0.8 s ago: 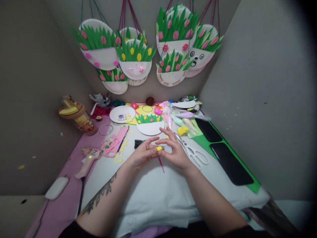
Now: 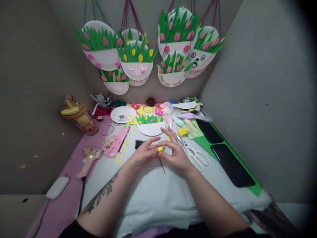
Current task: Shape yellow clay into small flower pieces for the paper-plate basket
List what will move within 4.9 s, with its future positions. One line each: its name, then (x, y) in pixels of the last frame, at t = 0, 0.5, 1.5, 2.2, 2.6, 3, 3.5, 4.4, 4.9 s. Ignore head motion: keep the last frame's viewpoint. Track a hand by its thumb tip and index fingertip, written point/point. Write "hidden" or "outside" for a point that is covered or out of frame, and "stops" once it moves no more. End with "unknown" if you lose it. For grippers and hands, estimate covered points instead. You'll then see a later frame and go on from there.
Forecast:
yellow clay ball: (160, 149) (160, 148) (159, 146) (144, 134) (142, 133) (150, 138) (153, 138) (149, 137) (149, 136)
pink sculpting tool: (162, 166) (162, 166) (162, 166) (162, 166) (164, 159) (176, 131) (177, 132) (168, 128) (173, 131)
left hand: (159, 150)/(160, 138) (158, 149)/(160, 137) (157, 146)/(159, 137) (143, 135)/(143, 130) (143, 135)/(141, 129) (151, 140)/(150, 133) (154, 141)/(152, 135) (151, 139)/(152, 135) (150, 137)/(151, 134)
right hand: (158, 152)/(156, 148) (160, 149)/(158, 147) (159, 150)/(158, 143) (171, 140)/(171, 143) (163, 158)/(165, 160) (172, 136)/(171, 139) (170, 137)/(169, 137) (163, 137)/(162, 137) (163, 137)/(161, 139)

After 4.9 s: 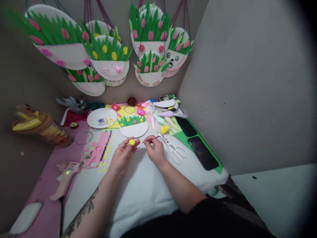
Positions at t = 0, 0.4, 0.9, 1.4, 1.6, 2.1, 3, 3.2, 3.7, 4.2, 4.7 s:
yellow clay ball: (132, 142) (135, 145) (137, 146) (137, 146) (137, 146) (137, 146) (137, 146) (137, 147) (137, 147) (137, 147) (135, 145)
pink sculpting tool: (152, 139) (152, 140) (148, 146) (146, 147) (146, 147) (146, 148) (145, 148) (146, 147) (145, 147) (144, 148) (148, 149)
left hand: (132, 144)/(133, 139) (135, 145)/(137, 141) (137, 147)/(138, 142) (137, 147)/(139, 142) (137, 148)/(139, 143) (137, 148)/(140, 143) (138, 148)/(140, 143) (137, 148)/(140, 143) (137, 148)/(139, 143) (137, 148)/(139, 143) (134, 146)/(137, 142)
right hand: (145, 141)/(144, 142) (146, 142)/(145, 143) (144, 147)/(142, 146) (143, 148)/(141, 148) (143, 148)/(141, 148) (143, 148)/(140, 148) (142, 148)/(140, 148) (144, 148)/(142, 148) (142, 148)/(141, 149) (143, 147)/(141, 148) (150, 152)/(149, 148)

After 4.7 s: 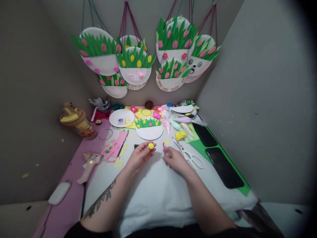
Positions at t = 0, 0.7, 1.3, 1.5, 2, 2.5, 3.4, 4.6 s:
yellow clay ball: (151, 145) (160, 143) (158, 145) (158, 146) (153, 147) stops
pink sculpting tool: (164, 151) (166, 161) stops
bag of black clay: (136, 147) (138, 146) (139, 146) (140, 145) (145, 148) (146, 145) (134, 145) (134, 145)
left hand: (150, 147)/(152, 143) (150, 146)/(151, 143) (153, 150)/(154, 152) (152, 148)/(153, 149) (144, 141)/(144, 143) (146, 143)/(146, 143) (153, 146)/(153, 152) (155, 149)/(155, 149)
right hand: (164, 155)/(163, 152) (158, 148)/(157, 142) (159, 149)/(157, 144) (158, 149)/(157, 145) (153, 151)/(152, 145) (154, 150)/(153, 144) (157, 147)/(155, 148) (157, 148)/(154, 149)

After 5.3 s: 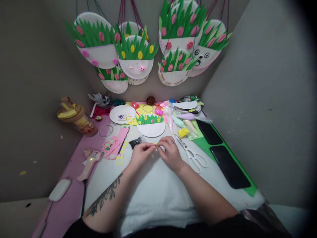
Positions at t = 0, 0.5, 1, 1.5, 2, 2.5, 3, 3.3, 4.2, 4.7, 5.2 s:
left hand: (156, 147)/(156, 146) (156, 147)/(156, 147) (153, 146)/(154, 148) (151, 148)/(153, 148) (156, 146)/(156, 148) (154, 144)/(154, 146) stops

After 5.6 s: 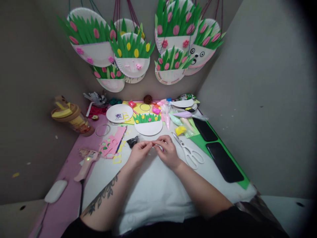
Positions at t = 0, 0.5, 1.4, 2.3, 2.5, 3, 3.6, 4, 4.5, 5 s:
left hand: (153, 143)/(155, 145) (150, 142)/(152, 146) (153, 144)/(150, 151) (136, 131)/(146, 129) (133, 133)/(144, 130) (125, 135)/(141, 129) (126, 135)/(143, 129) (127, 134)/(144, 130) stops
right hand: (156, 145)/(152, 142) (157, 145)/(153, 141) (156, 146)/(152, 144) (148, 149)/(141, 144) (144, 154)/(139, 143) (143, 162)/(140, 149) (145, 162)/(142, 151) stops

